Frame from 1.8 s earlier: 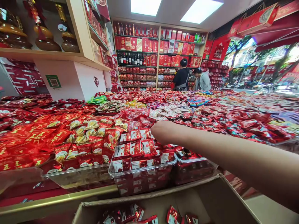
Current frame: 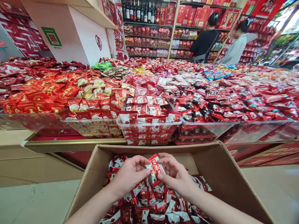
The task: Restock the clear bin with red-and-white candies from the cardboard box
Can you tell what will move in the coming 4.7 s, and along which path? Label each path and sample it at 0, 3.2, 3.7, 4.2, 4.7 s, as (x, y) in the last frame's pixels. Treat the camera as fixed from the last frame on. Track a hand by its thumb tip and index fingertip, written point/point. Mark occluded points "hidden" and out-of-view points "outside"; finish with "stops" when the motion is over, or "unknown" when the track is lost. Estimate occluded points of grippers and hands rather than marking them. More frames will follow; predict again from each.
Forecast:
red-and-white candy packet: (155, 169) (160, 110) hidden hidden hidden
red-and-white candy packet: hidden hidden hidden (160, 188) (158, 177)
right hand: (161, 175)/(159, 164) (163, 112)/(162, 108) (189, 139)/(183, 145) (173, 202)/(170, 193) (165, 172)/(166, 174)

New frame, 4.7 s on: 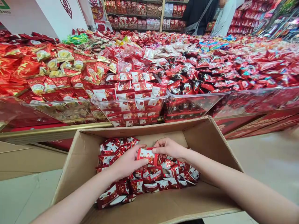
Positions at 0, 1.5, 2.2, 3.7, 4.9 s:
red-and-white candy packet: (147, 156) (163, 76) (169, 79) (159, 72) (136, 86)
left hand: (149, 160)/(147, 146) (153, 76)/(159, 75) (157, 86)/(158, 89) (141, 86)/(146, 85) (131, 90)/(142, 86)
right hand: (153, 151)/(155, 152) (176, 59)/(169, 63) (183, 67)/(176, 68) (172, 56)/(163, 59) (143, 88)/(140, 88)

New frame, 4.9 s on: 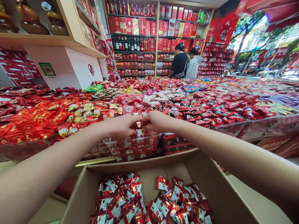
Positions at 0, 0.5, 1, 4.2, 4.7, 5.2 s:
red-and-white candy packet: hidden hidden hidden (122, 119) (115, 129) (115, 126)
right hand: (145, 131)/(143, 130) (146, 130)/(145, 128) (177, 201)/(174, 202) (123, 115)/(126, 111) (115, 126)/(117, 124) (126, 148)/(127, 151)

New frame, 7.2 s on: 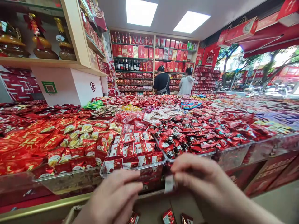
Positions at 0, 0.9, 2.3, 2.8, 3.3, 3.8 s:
red-and-white candy packet: (170, 184) (194, 149) hidden hidden hidden hidden
right hand: (173, 177)/(171, 177) (194, 150)/(191, 152) outside outside outside outside

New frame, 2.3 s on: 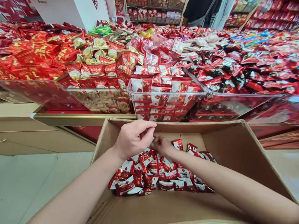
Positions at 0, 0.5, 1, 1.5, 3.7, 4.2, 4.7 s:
red-and-white candy packet: hidden hidden (166, 142) (158, 138) hidden hidden (147, 136)
red-and-white candy packet: hidden hidden hidden (176, 140) (161, 66) (149, 74) (151, 74)
left hand: (152, 130)/(157, 126) (153, 128)/(155, 125) (166, 144)/(164, 134) (159, 132)/(160, 129) unknown
right hand: (151, 146)/(152, 143) (157, 151)/(157, 152) (178, 141)/(182, 147) (186, 146)/(191, 149) (161, 59)/(156, 62) (149, 67)/(147, 67) (161, 63)/(163, 72)

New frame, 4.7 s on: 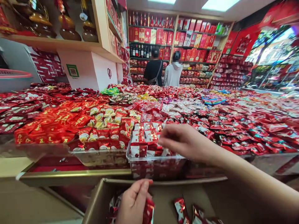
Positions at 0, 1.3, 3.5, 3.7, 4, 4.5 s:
red-and-white candy packet: (149, 212) (159, 116) hidden hidden hidden hidden
right hand: (158, 145)/(159, 148) (160, 120)/(162, 116) unknown

